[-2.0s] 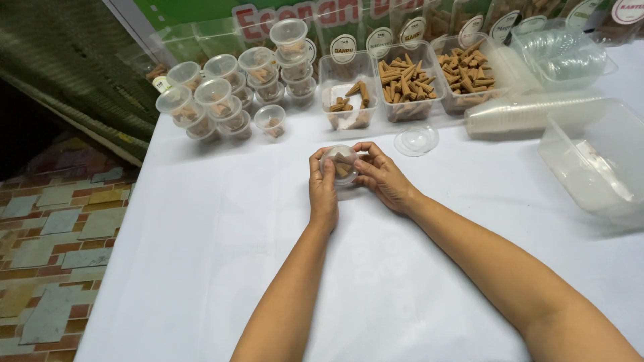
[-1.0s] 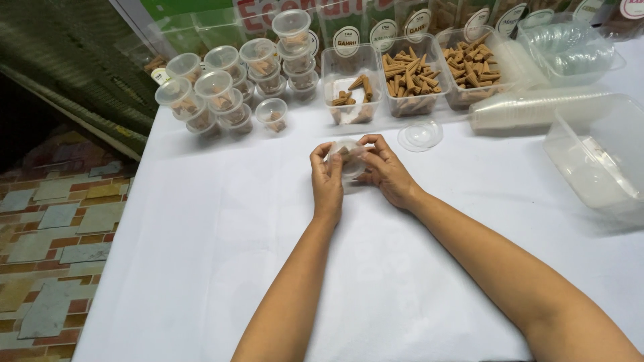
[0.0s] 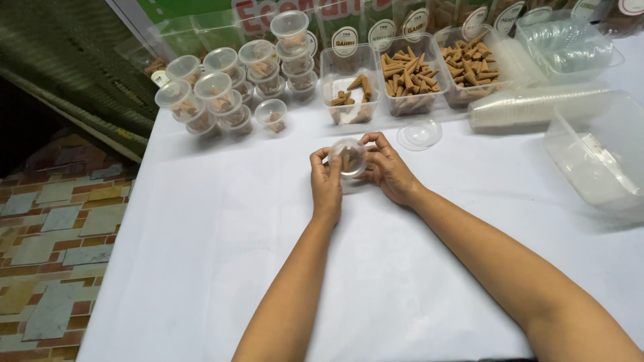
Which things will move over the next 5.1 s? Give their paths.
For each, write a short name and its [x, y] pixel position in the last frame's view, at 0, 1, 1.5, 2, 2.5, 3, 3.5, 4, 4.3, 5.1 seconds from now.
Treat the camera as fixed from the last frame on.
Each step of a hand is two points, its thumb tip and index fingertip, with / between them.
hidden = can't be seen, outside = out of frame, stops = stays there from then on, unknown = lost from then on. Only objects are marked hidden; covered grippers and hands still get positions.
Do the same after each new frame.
left hand: [333, 156]/[334, 152] [334, 154]/[332, 151] [339, 156]/[333, 152] [340, 158]/[330, 150] [339, 155]/[333, 150] [338, 156]/[335, 151] [337, 152]/[336, 150] [336, 151]/[336, 149] [340, 149]/[351, 150] [343, 154]/[343, 148]

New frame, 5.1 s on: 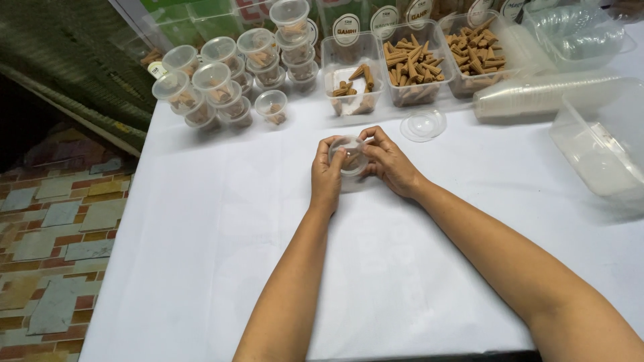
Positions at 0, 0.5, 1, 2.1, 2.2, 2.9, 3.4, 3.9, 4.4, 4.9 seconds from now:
clear lidded cup of incense cones: [349, 158] [352, 162] [354, 163] [327, 142] [319, 140] [270, 99] [261, 95] [269, 94] stops
left hand: [344, 147]/[345, 140] [341, 145]/[349, 144] [352, 150]/[356, 144] [313, 140]/[310, 139] [292, 140]/[302, 136] [252, 127]/[250, 106] [251, 122]/[246, 106] [309, 127]/[291, 114] [422, 157]/[428, 143] [491, 129]/[511, 93]
right hand: [361, 146]/[358, 137] [361, 153]/[357, 144] [361, 150]/[359, 143] [333, 163]/[343, 126] [324, 159]/[334, 125] [286, 112]/[293, 91] [280, 116]/[276, 90] [348, 153]/[330, 143] [531, 102]/[525, 80] [518, 104]/[526, 78]

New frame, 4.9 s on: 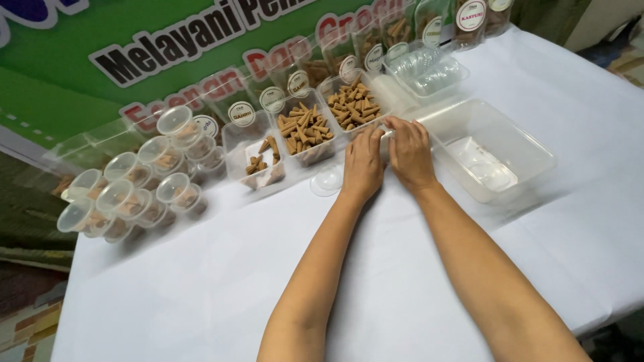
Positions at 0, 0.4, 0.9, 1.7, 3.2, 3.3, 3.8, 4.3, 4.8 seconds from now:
small clear plastic cup: hidden hidden [282, 202] [266, 199] [266, 202] [266, 201] [261, 197] stops
left hand: [384, 162]/[383, 132] [368, 169]/[374, 135] [297, 200]/[264, 184] [279, 206]/[250, 192] [282, 205]/[249, 189] [283, 205]/[250, 189] [277, 204]/[242, 189] stops
right hand: [392, 139]/[387, 118] [400, 138]/[391, 118] [395, 140]/[385, 121] [256, 167]/[248, 160] [270, 197]/[267, 194] [270, 198]/[269, 194] [230, 160]/[258, 166] [231, 164]/[261, 171] [241, 159]/[258, 165]

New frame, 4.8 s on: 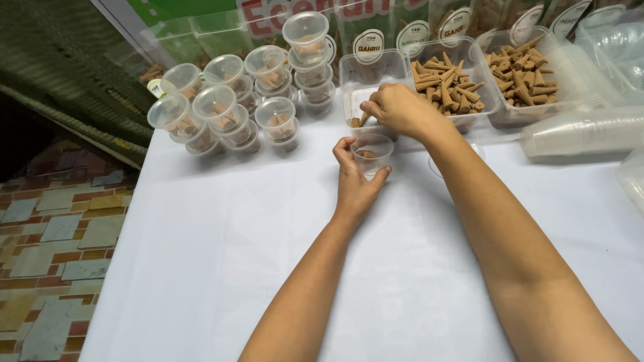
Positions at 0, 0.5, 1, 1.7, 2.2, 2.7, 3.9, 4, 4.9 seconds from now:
brown incense cone: hidden hidden hidden hidden hidden hidden [378, 134] [375, 149] hidden
right hand: [362, 104]/[373, 117] [362, 149]/[367, 150] [383, 146]/[368, 140] [367, 151]/[365, 148] [356, 114]/[384, 137] [357, 113]/[382, 133] [374, 128]/[367, 126] [363, 146]/[367, 141] [350, 119]/[364, 129]

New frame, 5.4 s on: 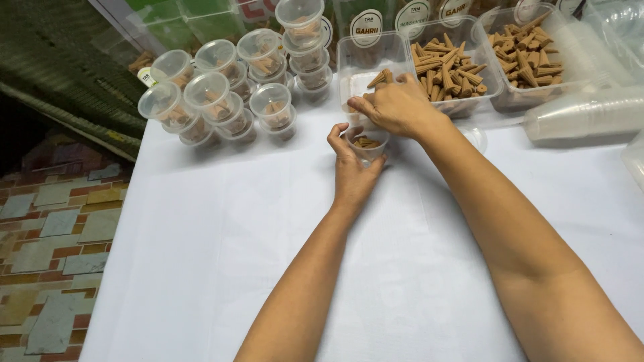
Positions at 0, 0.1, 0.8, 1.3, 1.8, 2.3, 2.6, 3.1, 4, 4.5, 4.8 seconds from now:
small clear plastic cup: [368, 142] [367, 141] [366, 146] [372, 142] [378, 151] [379, 187] [374, 186] [363, 177] [361, 190] [366, 180] [361, 197]
clear round plastic lid: [476, 139] [476, 139] [476, 139] [465, 139] [454, 139] [393, 178] [376, 185] [365, 175] [363, 189] [369, 179] [363, 195]
left hand: [384, 158]/[347, 125] [384, 158]/[349, 126] [386, 154]/[350, 125] [390, 156]/[355, 124] [394, 166]/[359, 134] [392, 203]/[367, 163] [374, 183]/[367, 159] [354, 178]/[341, 168] [351, 177]/[349, 165] [344, 176]/[340, 166] [341, 173]/[351, 175]
right hand: [347, 99]/[371, 115] [358, 97]/[370, 110] [370, 143]/[365, 138] [437, 144]/[441, 127] [436, 151]/[454, 121] [383, 188]/[392, 159] [373, 202]/[371, 169] [379, 168]/[374, 157] [378, 169]/[371, 161] [382, 168]/[378, 155] [369, 182]/[364, 170]

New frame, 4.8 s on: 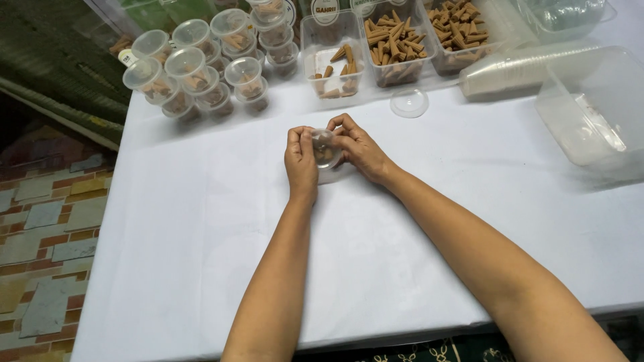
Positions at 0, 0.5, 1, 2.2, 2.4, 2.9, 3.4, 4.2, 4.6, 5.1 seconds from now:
small clear plastic cup: [324, 152] [324, 152] [326, 154] [329, 139] [329, 150] [331, 151] [334, 141] [332, 140] [333, 147] [332, 139]
clear round plastic lid: [324, 148] [324, 150] [326, 150] [329, 136] [330, 147] [331, 148] [334, 138] [332, 137] [333, 145] [332, 137]
left hand: [305, 131]/[314, 133] [307, 130]/[316, 133] [312, 131]/[319, 135] [323, 136]/[313, 130] [316, 132]/[319, 131] [317, 132]/[319, 132] [325, 138]/[316, 130] [325, 135]/[312, 122] [327, 134]/[324, 124] [329, 135]/[316, 123]
right hand: [329, 137]/[326, 129] [331, 140]/[327, 131] [333, 141]/[327, 131] [340, 127]/[336, 118] [337, 136]/[332, 128] [337, 136]/[333, 129] [342, 126]/[341, 119] [341, 128]/[340, 122] [339, 131]/[336, 125] [342, 126]/[340, 120]

